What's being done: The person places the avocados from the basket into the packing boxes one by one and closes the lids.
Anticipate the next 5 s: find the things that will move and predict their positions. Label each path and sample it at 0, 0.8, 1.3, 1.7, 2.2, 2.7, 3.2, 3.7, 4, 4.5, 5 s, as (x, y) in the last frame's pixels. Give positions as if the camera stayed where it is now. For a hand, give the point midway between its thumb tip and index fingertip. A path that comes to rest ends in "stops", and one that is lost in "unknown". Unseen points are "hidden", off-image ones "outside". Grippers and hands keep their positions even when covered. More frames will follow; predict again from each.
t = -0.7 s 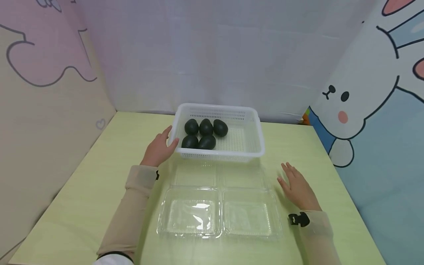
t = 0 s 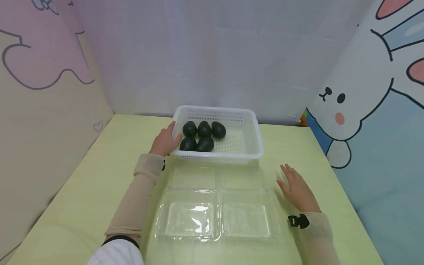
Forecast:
right hand: (279, 173) (277, 173) (274, 174) (271, 160) (260, 138) (236, 131) (210, 134) (204, 143) (201, 146) (196, 149) (198, 153)

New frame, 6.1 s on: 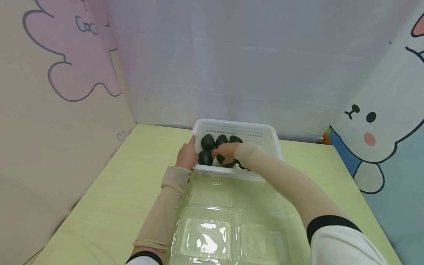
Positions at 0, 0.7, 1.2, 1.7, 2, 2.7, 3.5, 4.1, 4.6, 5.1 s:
dark green avocado: (225, 160) (232, 156) (234, 153) (235, 151) (238, 149) (248, 148) (251, 153) (252, 160) (253, 168) (254, 180)
right hand: (217, 162) (227, 157) (228, 152) (230, 151) (233, 150) (244, 148) (248, 154) (250, 162) (252, 171) (253, 183)

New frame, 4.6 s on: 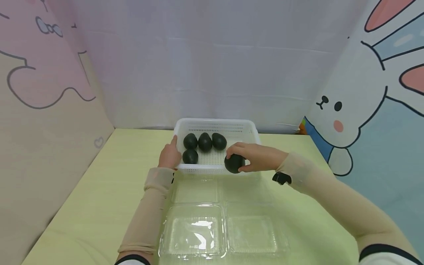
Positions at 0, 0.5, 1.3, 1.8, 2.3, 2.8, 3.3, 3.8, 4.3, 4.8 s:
dark green avocado: (234, 163) (236, 174) (236, 191) (238, 204) (239, 216) (238, 221) stops
right hand: (233, 166) (235, 177) (235, 195) (237, 208) (237, 219) (237, 226) stops

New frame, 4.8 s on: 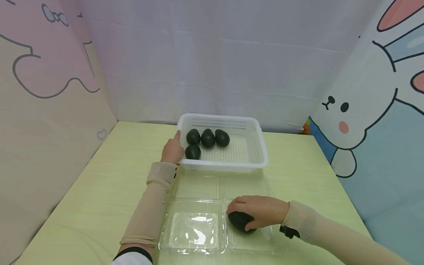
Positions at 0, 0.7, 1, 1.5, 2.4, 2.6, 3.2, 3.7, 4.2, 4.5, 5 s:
right hand: (236, 222) (232, 158) (226, 144) (209, 147) (196, 152) (194, 154) (192, 155) (192, 157) (193, 155) (194, 148) (194, 148)

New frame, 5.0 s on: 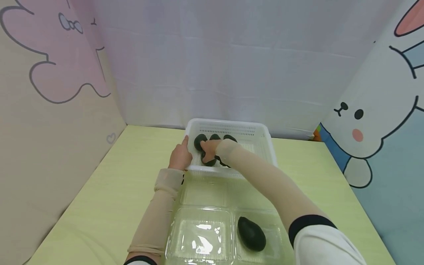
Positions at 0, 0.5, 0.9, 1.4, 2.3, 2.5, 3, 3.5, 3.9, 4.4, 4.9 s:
dark green avocado: (208, 159) (210, 157) (208, 158) (206, 158) (208, 154) (209, 151) (211, 145) (214, 145) (216, 146) (218, 146) (223, 147)
right hand: (201, 153) (202, 158) (202, 159) (201, 160) (203, 155) (205, 152) (207, 146) (210, 146) (212, 146) (214, 147) (219, 148)

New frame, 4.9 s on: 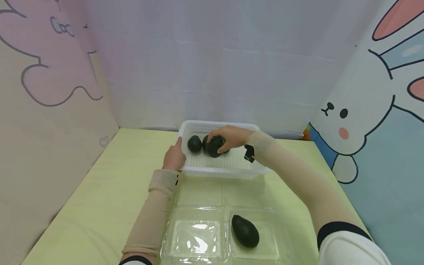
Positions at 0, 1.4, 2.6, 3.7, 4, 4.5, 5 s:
dark green avocado: (215, 146) (221, 151) (225, 156) (224, 166) (226, 168) (226, 172) (228, 176)
right hand: (211, 148) (218, 152) (223, 157) (224, 168) (225, 170) (226, 175) (228, 180)

